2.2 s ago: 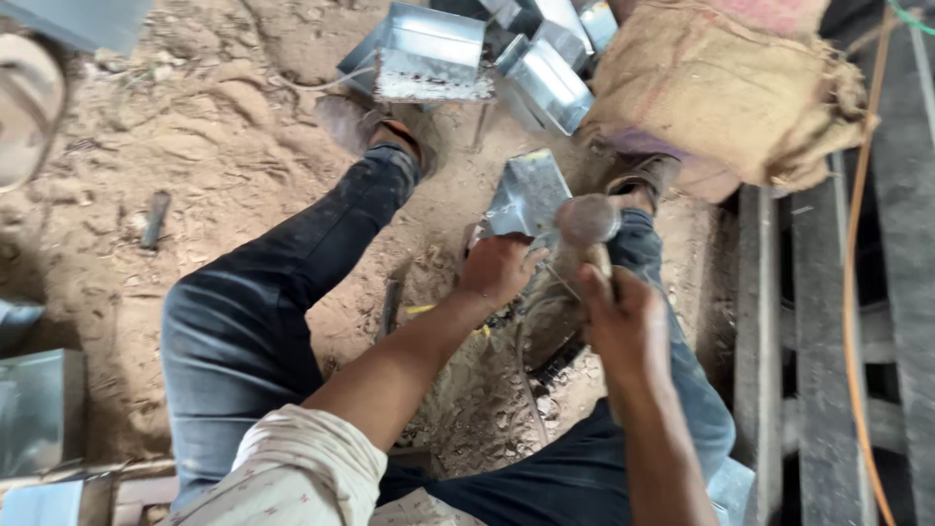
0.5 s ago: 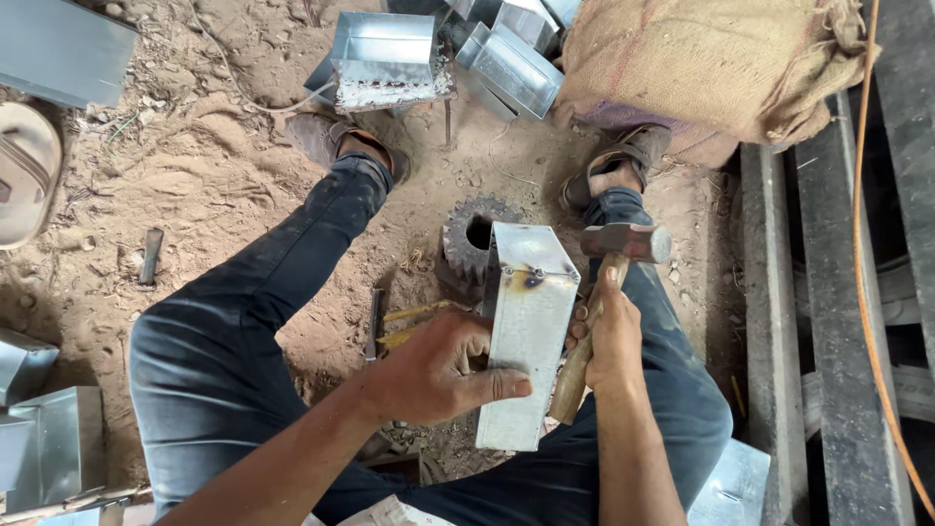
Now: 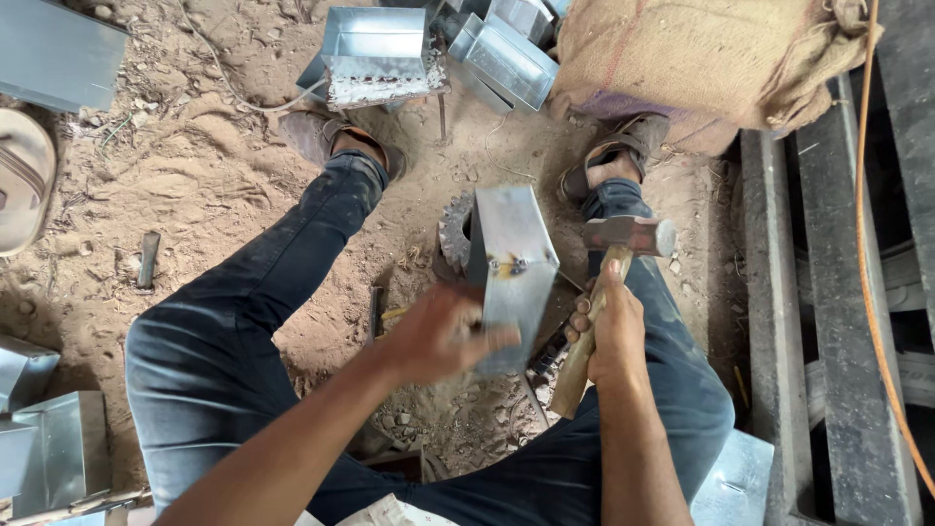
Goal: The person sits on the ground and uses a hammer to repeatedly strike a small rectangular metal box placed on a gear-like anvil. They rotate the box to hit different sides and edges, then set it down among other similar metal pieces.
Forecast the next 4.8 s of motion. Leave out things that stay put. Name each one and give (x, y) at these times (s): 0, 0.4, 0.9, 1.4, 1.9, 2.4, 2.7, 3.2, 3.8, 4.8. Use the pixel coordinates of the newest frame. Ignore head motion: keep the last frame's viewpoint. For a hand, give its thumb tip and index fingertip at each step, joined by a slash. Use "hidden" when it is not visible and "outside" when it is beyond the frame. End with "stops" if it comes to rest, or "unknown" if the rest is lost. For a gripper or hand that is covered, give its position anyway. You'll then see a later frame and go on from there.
small rectangular sheet-metal box: (511, 273) (487, 190) (488, 197) (480, 191) (490, 186) (476, 200) (500, 192) (459, 195) stops
hammer with wooden handle: (606, 289) (604, 287) (619, 257) (545, 256) (524, 269) (591, 286) (598, 284) (596, 278) (554, 269) (555, 260)
left hand: (517, 332)/(517, 324) (511, 242)/(501, 222) (512, 243)/(502, 239) (513, 242)/(502, 239) (508, 246)/(498, 240) (430, 208)/(413, 176) (480, 173)/(494, 149) (464, 188)/(492, 169) (466, 192)/(497, 181) (466, 194)/(493, 185)
right hand: (617, 263)/(591, 285) (612, 266)/(588, 289) (595, 255)/(585, 285) (543, 251)/(537, 273) (512, 279)/(524, 297) (590, 266)/(575, 293) (597, 266)/(582, 296) (599, 267)/(574, 286) (534, 262)/(534, 280) (548, 263)/(547, 278)

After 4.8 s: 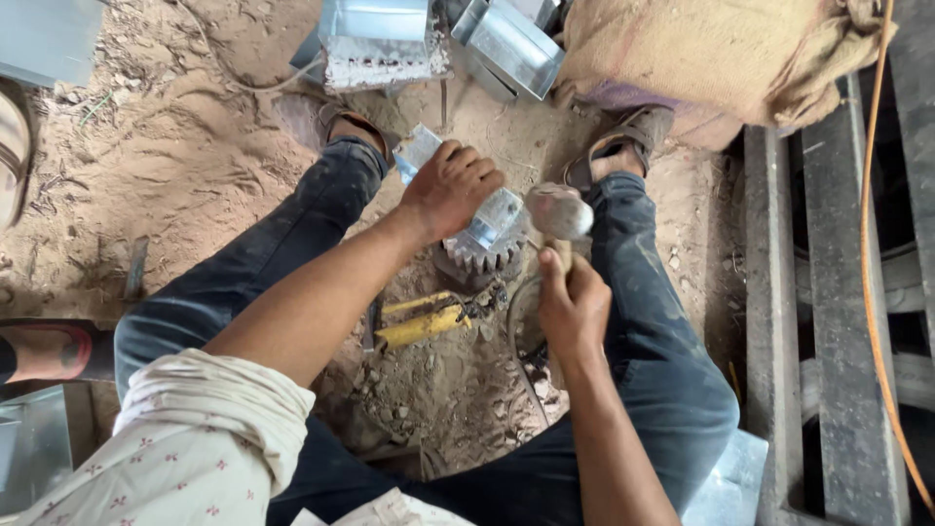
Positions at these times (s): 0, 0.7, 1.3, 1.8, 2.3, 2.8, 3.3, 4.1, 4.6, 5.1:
small rectangular sheet-metal box: (460, 187) (460, 195) (460, 197) (460, 198) (460, 194) (456, 197) (456, 196) (450, 209) (450, 212) (474, 219)
hammer with wooden handle: (560, 256) (560, 252) (567, 252) (582, 265) (570, 265) (551, 287) (569, 283) (573, 282) (564, 285) (567, 288)
left hand: (469, 189)/(497, 180) (474, 197)/(497, 185) (473, 193)/(494, 184) (473, 195)/(493, 184) (467, 195)/(494, 183) (466, 194)/(495, 183) (472, 171)/(486, 170) (473, 186)/(482, 161) (463, 248)/(473, 234) (469, 256)/(474, 236)
right hand: (553, 259)/(551, 274) (555, 245)/(548, 259) (557, 240)/(546, 256) (573, 254)/(557, 279) (558, 261)/(548, 283) (542, 265)/(537, 290) (568, 257)/(554, 275) (571, 254)/(560, 275) (563, 257)/(550, 277) (564, 259)/(551, 275)

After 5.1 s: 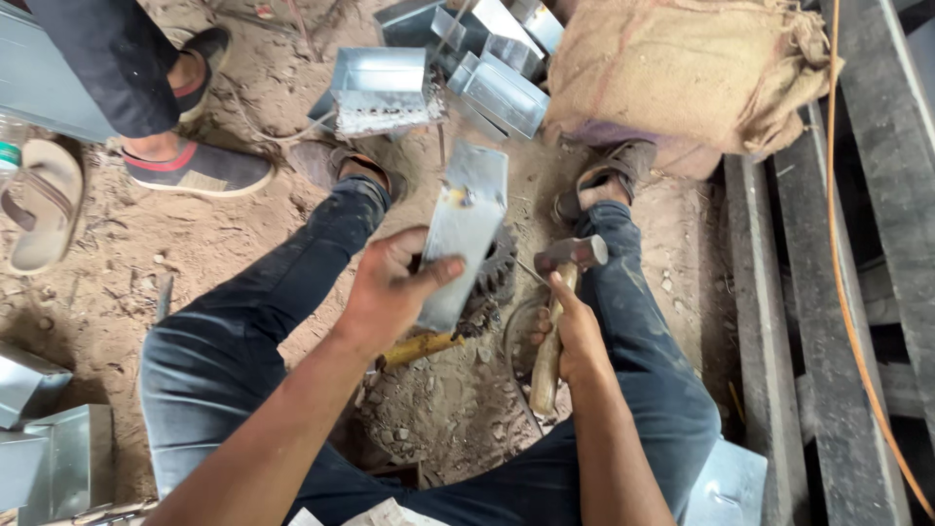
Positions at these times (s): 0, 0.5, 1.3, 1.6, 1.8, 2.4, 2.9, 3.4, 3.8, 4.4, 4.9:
small rectangular sheet-metal box: (463, 234) (463, 253) (447, 293) (433, 296) (403, 286) (381, 267) (378, 268) (428, 232) (466, 240) (452, 271) (446, 271)
hammer with wooden handle: (560, 302) (552, 304) (513, 329) (523, 326) (515, 309) (508, 309) (507, 311) (566, 300) (572, 294) (580, 297) (573, 296)
left hand: (460, 267)/(466, 250) (458, 300)/(462, 279) (421, 285)/(437, 268) (345, 256)/(416, 248) (327, 266)/(402, 245) (307, 278)/(392, 256) (315, 272)/(391, 254) (351, 226)/(398, 200) (431, 208)/(438, 232) (431, 300)/(440, 266) (449, 287)/(477, 255)
right hand: (555, 275)/(544, 291) (544, 279)/(536, 297) (492, 305)/(494, 319) (499, 310)/(507, 306) (496, 307)/(505, 304) (489, 300)/(496, 317) (489, 300)/(494, 318) (550, 281)/(549, 300) (561, 273)/(556, 290) stops

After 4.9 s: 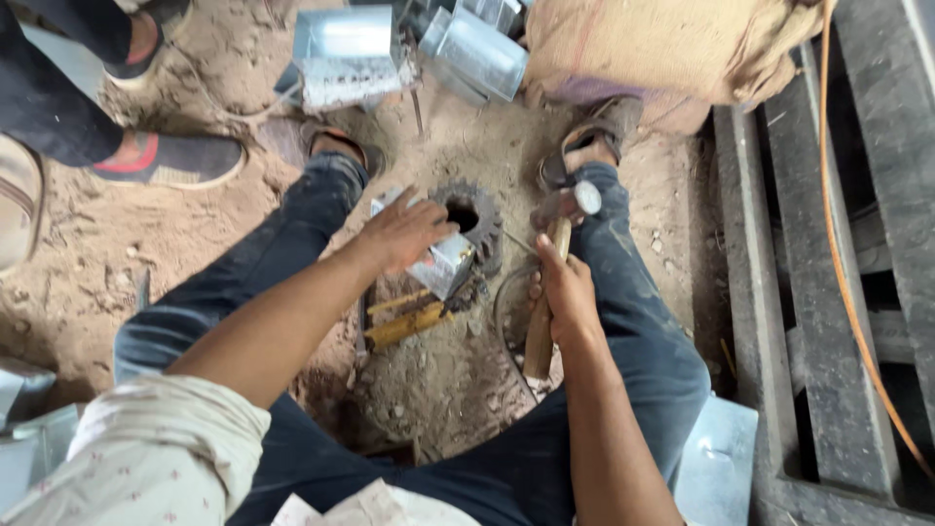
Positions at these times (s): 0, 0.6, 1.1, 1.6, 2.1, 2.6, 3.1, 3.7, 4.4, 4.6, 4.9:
small rectangular sheet-metal box: (424, 245) (424, 245) (468, 183) (452, 178) (458, 182) (453, 171) (461, 169) (458, 283) (470, 217) (455, 158) (459, 161)
hammer with wooden handle: (554, 263) (554, 258) (556, 260) (549, 247) (517, 243) (489, 243) (524, 258) (553, 278) (549, 275) (545, 276) (539, 266)
left hand: (428, 262)/(456, 227) (400, 274)/(410, 220) (485, 222)/(478, 202) (478, 223)/(467, 220) (485, 224)/(469, 221) (484, 224)/(470, 211) (479, 226)/(469, 210) (472, 288)/(478, 282) (490, 238)/(465, 256) (486, 208)/(476, 203) (484, 212)/(470, 206)
right hand: (543, 240)/(541, 258) (544, 238)/(542, 257) (545, 241)/(543, 263) (550, 239)/(535, 254) (511, 225)/(504, 252) (476, 239)/(476, 254) (515, 251)/(508, 277) (552, 261)/(534, 279) (550, 261)/(536, 282) (548, 262)/(535, 288) (539, 254)/(529, 278)

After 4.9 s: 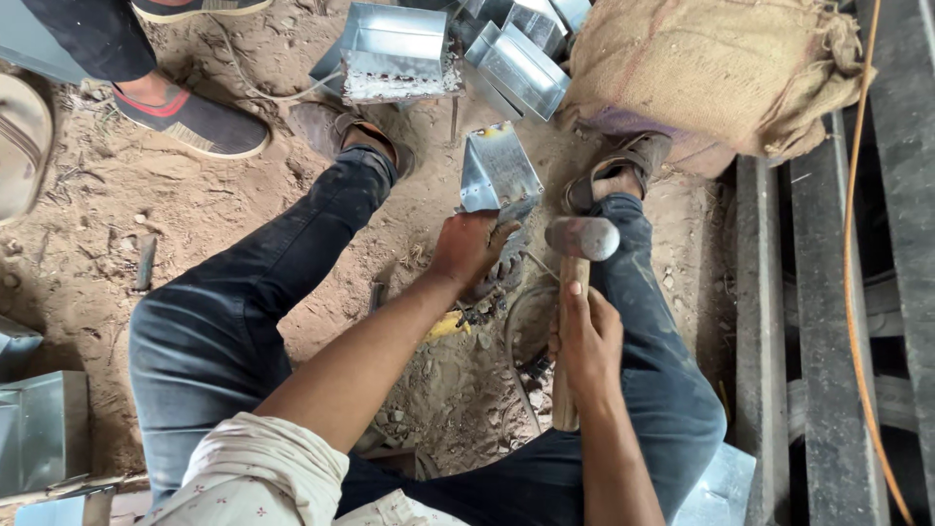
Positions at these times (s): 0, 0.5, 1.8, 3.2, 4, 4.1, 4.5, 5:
small rectangular sheet-metal box: (498, 175) (496, 171) (410, 252) (458, 207) stops
hammer with wooden handle: (574, 295) (543, 260) hidden (618, 273) (560, 268) (575, 267) (563, 274) (550, 280)
left hand: (516, 229)/(502, 221) (512, 229)/(497, 226) (361, 235)/(386, 241) (448, 192)/(450, 196) (450, 195)/(449, 201) stops
right hand: (578, 284)/(561, 305) (538, 258)/(538, 277) (501, 284)/(526, 264) (619, 277)/(583, 299) (564, 263)/(545, 296) (579, 265)/(557, 298) (570, 269)/(548, 300) (548, 271)/(536, 306)

